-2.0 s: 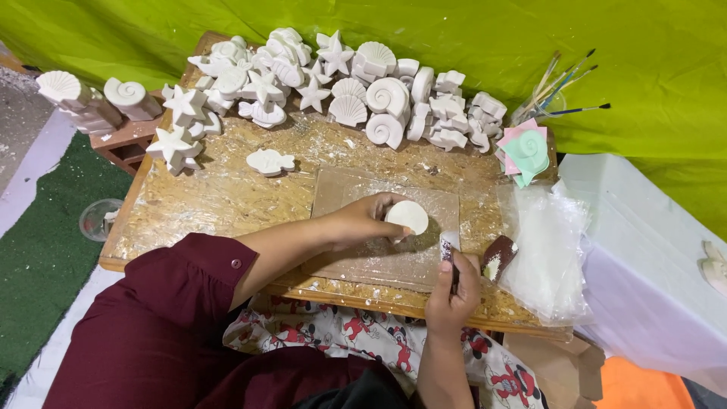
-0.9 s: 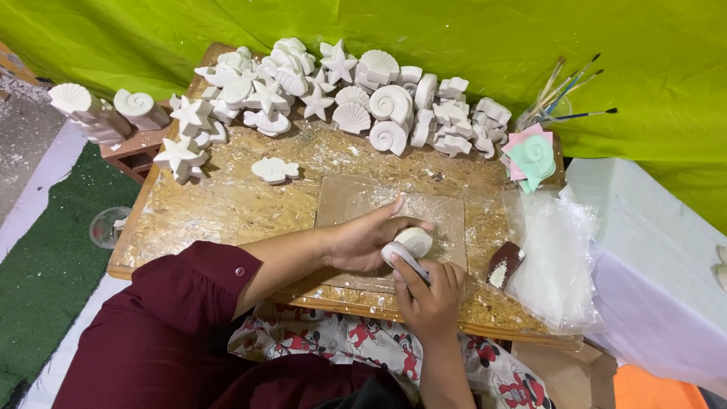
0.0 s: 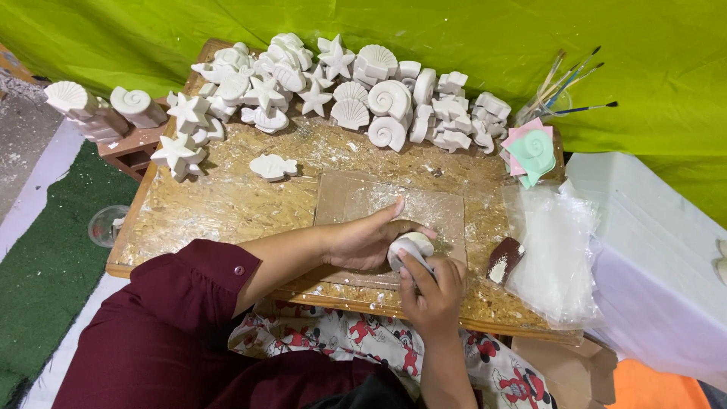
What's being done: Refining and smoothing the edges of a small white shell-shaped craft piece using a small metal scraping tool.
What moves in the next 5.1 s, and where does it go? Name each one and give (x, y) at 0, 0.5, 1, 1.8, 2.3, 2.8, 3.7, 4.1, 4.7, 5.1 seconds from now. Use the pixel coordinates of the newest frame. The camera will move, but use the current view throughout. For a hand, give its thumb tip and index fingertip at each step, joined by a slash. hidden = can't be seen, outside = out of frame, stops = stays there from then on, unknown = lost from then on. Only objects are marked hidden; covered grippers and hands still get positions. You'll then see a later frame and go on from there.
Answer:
small metal scraping blade: (413, 258) (410, 258) (419, 259) (412, 260) (402, 263) (431, 257) (417, 258) (422, 259) (425, 258) (428, 257)
left hand: (400, 199)/(440, 238) (404, 205)/(440, 239) (403, 206)/(441, 236) (415, 201)/(446, 241) (404, 201)/(436, 238) (408, 200)/(437, 237) (416, 202)/(440, 240) (409, 203)/(433, 239) (418, 201)/(442, 240) (418, 204)/(432, 238)
right hand: (405, 270)/(403, 255) (399, 268)/(398, 255) (413, 267)/(417, 250) (400, 273)/(399, 254) (393, 275)/(387, 259) (426, 263)/(428, 248) (407, 272)/(403, 254) (412, 272)/(408, 255) (416, 270)/(415, 255) (422, 266)/(424, 248)

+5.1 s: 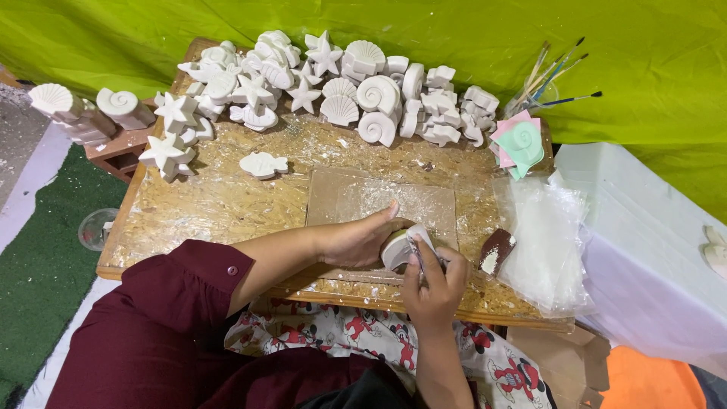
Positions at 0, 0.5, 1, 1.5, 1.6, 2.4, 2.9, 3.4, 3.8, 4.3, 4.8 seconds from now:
white spiral shell plaster piece: (402, 248) (402, 248) (404, 248) (404, 246) (403, 247) (401, 223) (395, 221) (393, 217) (389, 208) (392, 202) (404, 201)
small metal scraping blade: (421, 250) (421, 250) (414, 251) (409, 252) (421, 255) (453, 254) stops
left hand: (408, 197)/(424, 231) (408, 196)/(431, 232) (408, 195)/(431, 232) (401, 194)/(430, 231) (403, 199)/(432, 231) (402, 218)/(421, 207) (392, 189)/(417, 203) (404, 216)/(414, 202) (399, 217)/(405, 191) (383, 177)/(407, 177) (393, 217)/(400, 172)
right hand: (416, 259)/(417, 242) (414, 261)/(413, 248) (402, 264)/(399, 248) (398, 263)/(395, 246) (409, 266)/(406, 249) (447, 264)/(452, 252) (446, 263)/(448, 254) (444, 265)/(446, 257) stops

